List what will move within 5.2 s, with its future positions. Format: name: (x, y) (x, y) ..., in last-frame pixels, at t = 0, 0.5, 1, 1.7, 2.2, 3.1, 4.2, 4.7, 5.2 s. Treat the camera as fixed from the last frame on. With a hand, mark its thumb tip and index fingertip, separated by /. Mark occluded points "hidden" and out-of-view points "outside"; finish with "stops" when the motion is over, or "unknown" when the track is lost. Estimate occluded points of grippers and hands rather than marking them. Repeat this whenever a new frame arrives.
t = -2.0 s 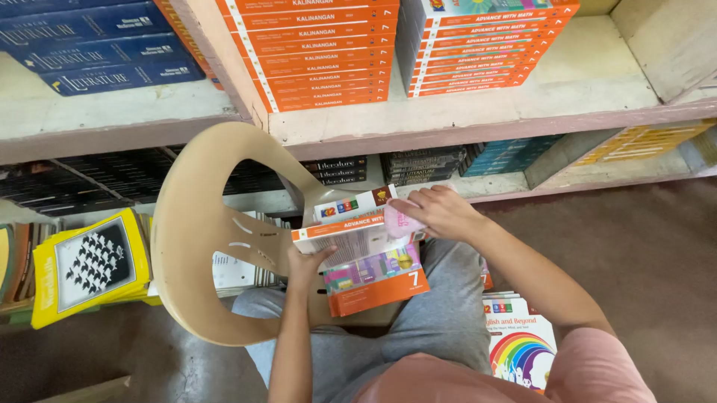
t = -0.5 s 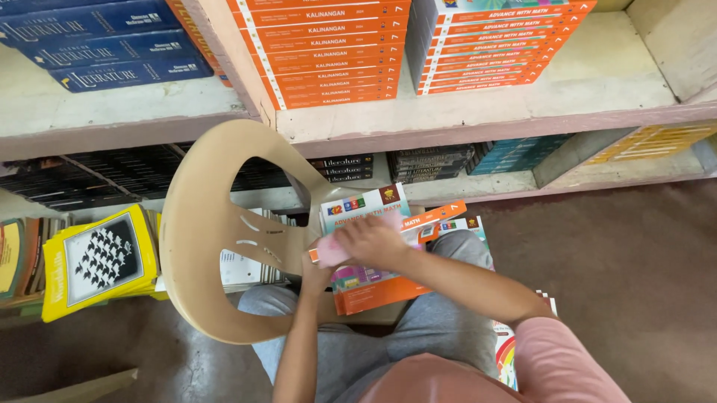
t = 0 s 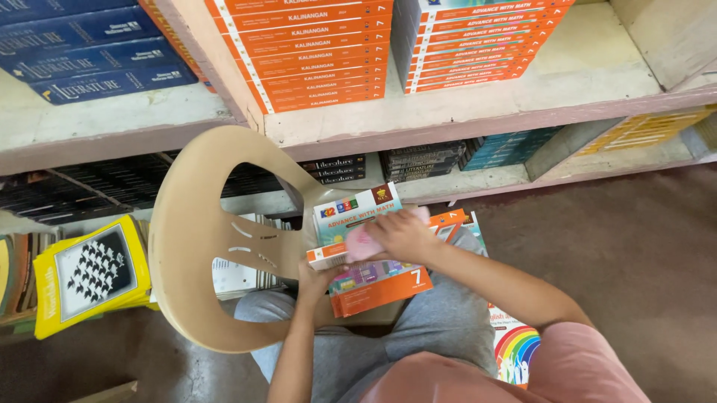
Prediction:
pink cleaning cloth: (367, 241) (421, 221) (318, 254) (423, 209) (431, 215) (396, 201) (406, 222) (359, 221) (407, 222)
orange and teal Advance with Math textbook: (387, 243) (378, 244) (387, 239) (369, 235) (370, 208) (373, 224) (376, 225) (380, 227) (374, 227)
left hand: (352, 273)/(337, 258) (347, 267)/(333, 252) (343, 261)/(334, 249) (346, 255)/(329, 243) (328, 237)/(323, 221) (366, 263)/(324, 234) (345, 252)/(326, 235) stops
right hand: (365, 257)/(372, 225) (411, 238)/(420, 206) (316, 264)/(322, 236) (420, 220)/(428, 192) (428, 207)/(424, 201) (372, 216)/(374, 191) (382, 239)/(384, 212) (343, 240)/(338, 216) (389, 241)/(390, 217)

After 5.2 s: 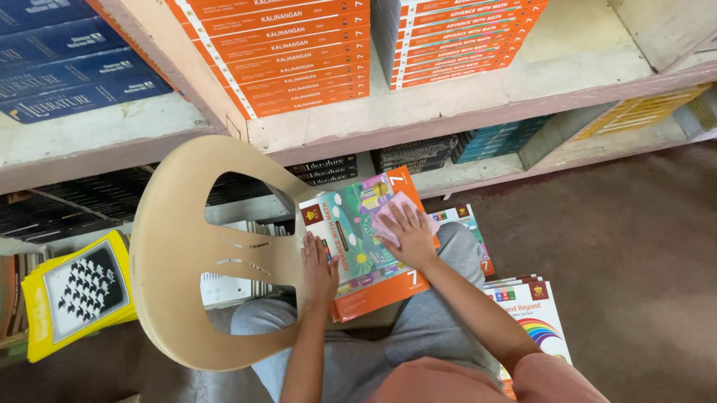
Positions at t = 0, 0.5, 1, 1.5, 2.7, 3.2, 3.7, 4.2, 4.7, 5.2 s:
pink cleaning cloth: (399, 219) (347, 279) (398, 250) (413, 234) (366, 277) stops
orange and teal Advance with Math textbook: (364, 227) (370, 227) (366, 226) (363, 208) (363, 204) (363, 213) (371, 230) (415, 193) (495, 74) outside
left hand: (339, 256)/(319, 237) (315, 251)/(320, 240) (358, 276)/(336, 245) (355, 261)/(334, 233) (363, 261)/(326, 229) (354, 264)/(323, 235) (360, 280)/(324, 251) (394, 258)/(355, 217) (451, 155)/(419, 105) (445, 44)/(418, 1)
right hand: (380, 241)/(380, 216) (353, 302)/(326, 293) (396, 265)/(379, 260) (427, 239)/(403, 237) (400, 243)/(397, 209) (403, 241)/(401, 205) (415, 246)/(414, 213) (462, 232)/(472, 191) (531, 144)/(564, 99) (527, 30)/outside

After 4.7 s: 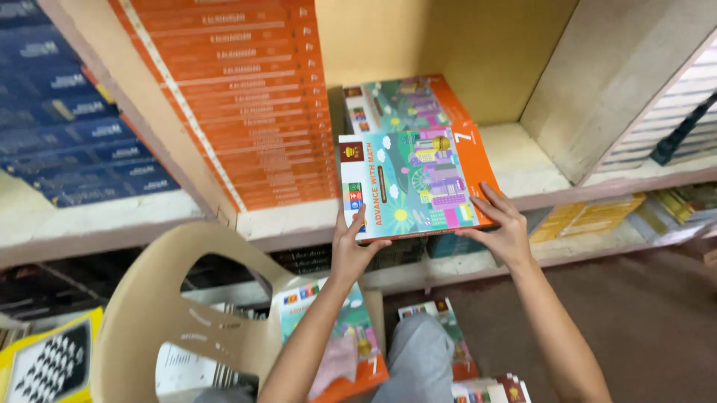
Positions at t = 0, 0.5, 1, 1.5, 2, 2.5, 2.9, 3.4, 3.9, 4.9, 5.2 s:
pink cleaning cloth: (337, 362) (337, 362) (337, 362) (337, 362) (337, 362) (337, 362) (337, 362) (337, 362) (337, 362) (386, 328) (379, 313)
orange and teal Advance with Math textbook: (417, 181) (407, 115) (402, 102) (401, 94) (400, 89) (405, 86) (404, 97) (404, 97) hidden hidden hidden
left hand: (393, 242)/(365, 204) (387, 160)/(365, 132) (390, 136)/(358, 115) (390, 130)/(358, 108) (385, 123)/(347, 110) (374, 144)/(354, 127) (367, 164)/(345, 133) (335, 239)/(317, 209) (307, 311)/(294, 286) (326, 347)/(303, 332) (325, 346)/(302, 332)
right hand: (458, 232)/(473, 198) (447, 149)/(456, 119) (439, 133)/(451, 108) (436, 123)/(448, 99) (431, 121)/(448, 98) (433, 123)/(459, 96) (400, 154)/(420, 116) (343, 258)/(341, 218) (325, 352)/(314, 324) (404, 308)/(395, 310) (383, 328)/(382, 316)

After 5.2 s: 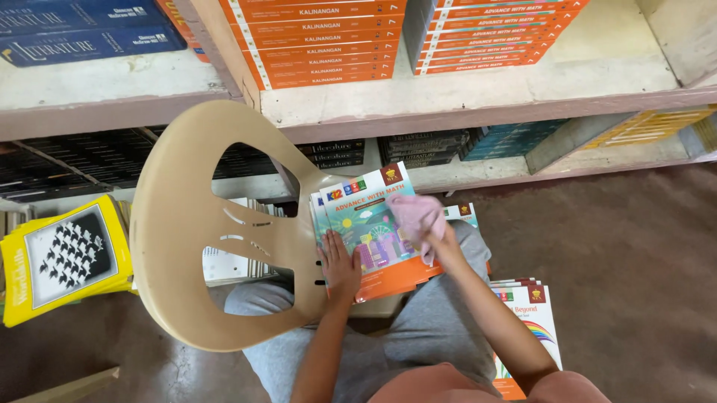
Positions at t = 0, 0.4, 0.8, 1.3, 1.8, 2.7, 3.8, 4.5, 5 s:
pink cleaning cloth: (417, 221) (394, 237) (369, 220) (367, 224) (382, 222) (403, 241) (419, 237) (391, 190) (391, 216)
orange and teal Advance with Math textbook: (378, 232) (389, 237) (392, 238) (392, 234) (385, 238) (379, 237) stops
left hand: (358, 247)/(335, 231) (355, 246)/(340, 230) (351, 250)/(343, 230) (357, 251)/(336, 229) (357, 250)/(342, 230) (369, 256)/(337, 231) (361, 252)/(341, 230) stops
right hand: (424, 237)/(423, 225) (371, 265)/(372, 232) (353, 240)/(344, 219) (351, 243)/(343, 220) (365, 240)/(358, 215) (389, 266)/(382, 241) (402, 258)/(396, 231) (370, 210)/(365, 183) (373, 235)/(367, 207)

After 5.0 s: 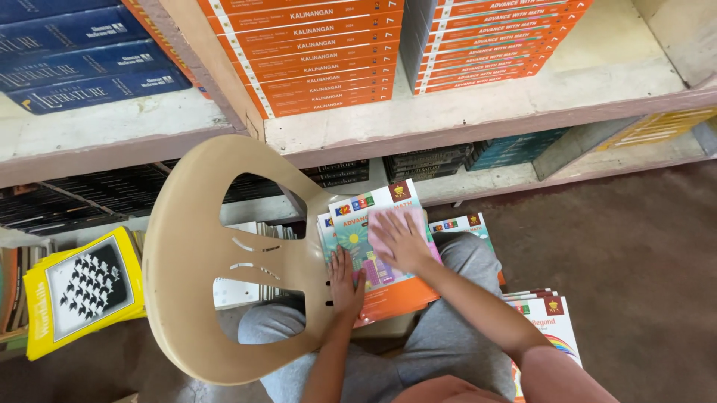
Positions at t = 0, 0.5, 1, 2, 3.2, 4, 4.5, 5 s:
pink cleaning cloth: (394, 231) (386, 257) (351, 207) (384, 219) (409, 215) (414, 263) (371, 275) (383, 244)
orange and teal Advance with Math textbook: (383, 251) (386, 247) (384, 250) (381, 249) (387, 247) (374, 253) (380, 261) (365, 251)
left hand: (365, 270)/(348, 250) (366, 271)/(348, 248) (369, 272)/(341, 250) (374, 274)/(356, 251) (379, 274)/(355, 248) (355, 276)/(325, 256) (305, 293)/(319, 266) (347, 272)/(370, 265)
right hand: (377, 252)/(369, 224) (376, 286)/(363, 262) (333, 229)/(325, 207) (366, 240)/(355, 214) (393, 237)/(385, 212) (392, 283)/(389, 255) (341, 302)/(356, 259) (376, 277)/(373, 252)

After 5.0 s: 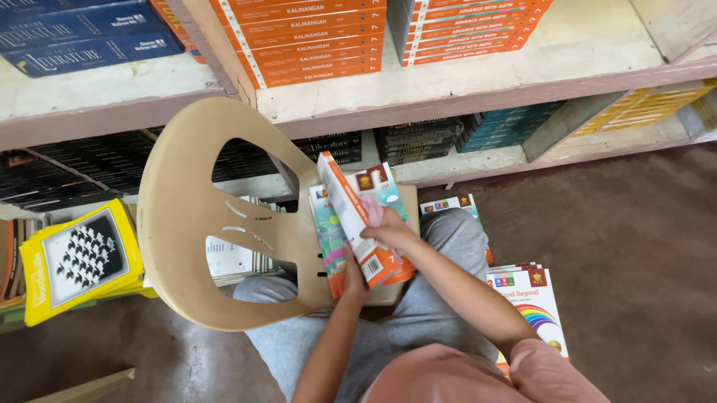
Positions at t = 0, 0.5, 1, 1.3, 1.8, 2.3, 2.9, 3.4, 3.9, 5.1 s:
pink cleaning cloth: (373, 213) (418, 202) (398, 222) (390, 227) (375, 171) (329, 183) (373, 231) (352, 173) (391, 223) (404, 227)
orange and teal Advance with Math textbook: (356, 221) (363, 217) (369, 220) (368, 217) (368, 214) (366, 213) (371, 216) (367, 218) stops
left hand: (339, 241)/(362, 237) (332, 241)/(315, 233) (347, 243)/(325, 229) (359, 249)/(334, 233) (357, 250)/(333, 232) (357, 249)/(333, 231) (355, 239)/(337, 220) (364, 241)/(340, 223) stops
right hand: (366, 243)/(364, 220) (404, 213)/(407, 204) (392, 239)/(387, 213) (375, 252)/(368, 225) (354, 191)/(354, 160) (316, 208)/(311, 179) (355, 255)/(346, 235) (335, 192)/(331, 170) (374, 248)/(369, 224) (382, 247)/(381, 219)

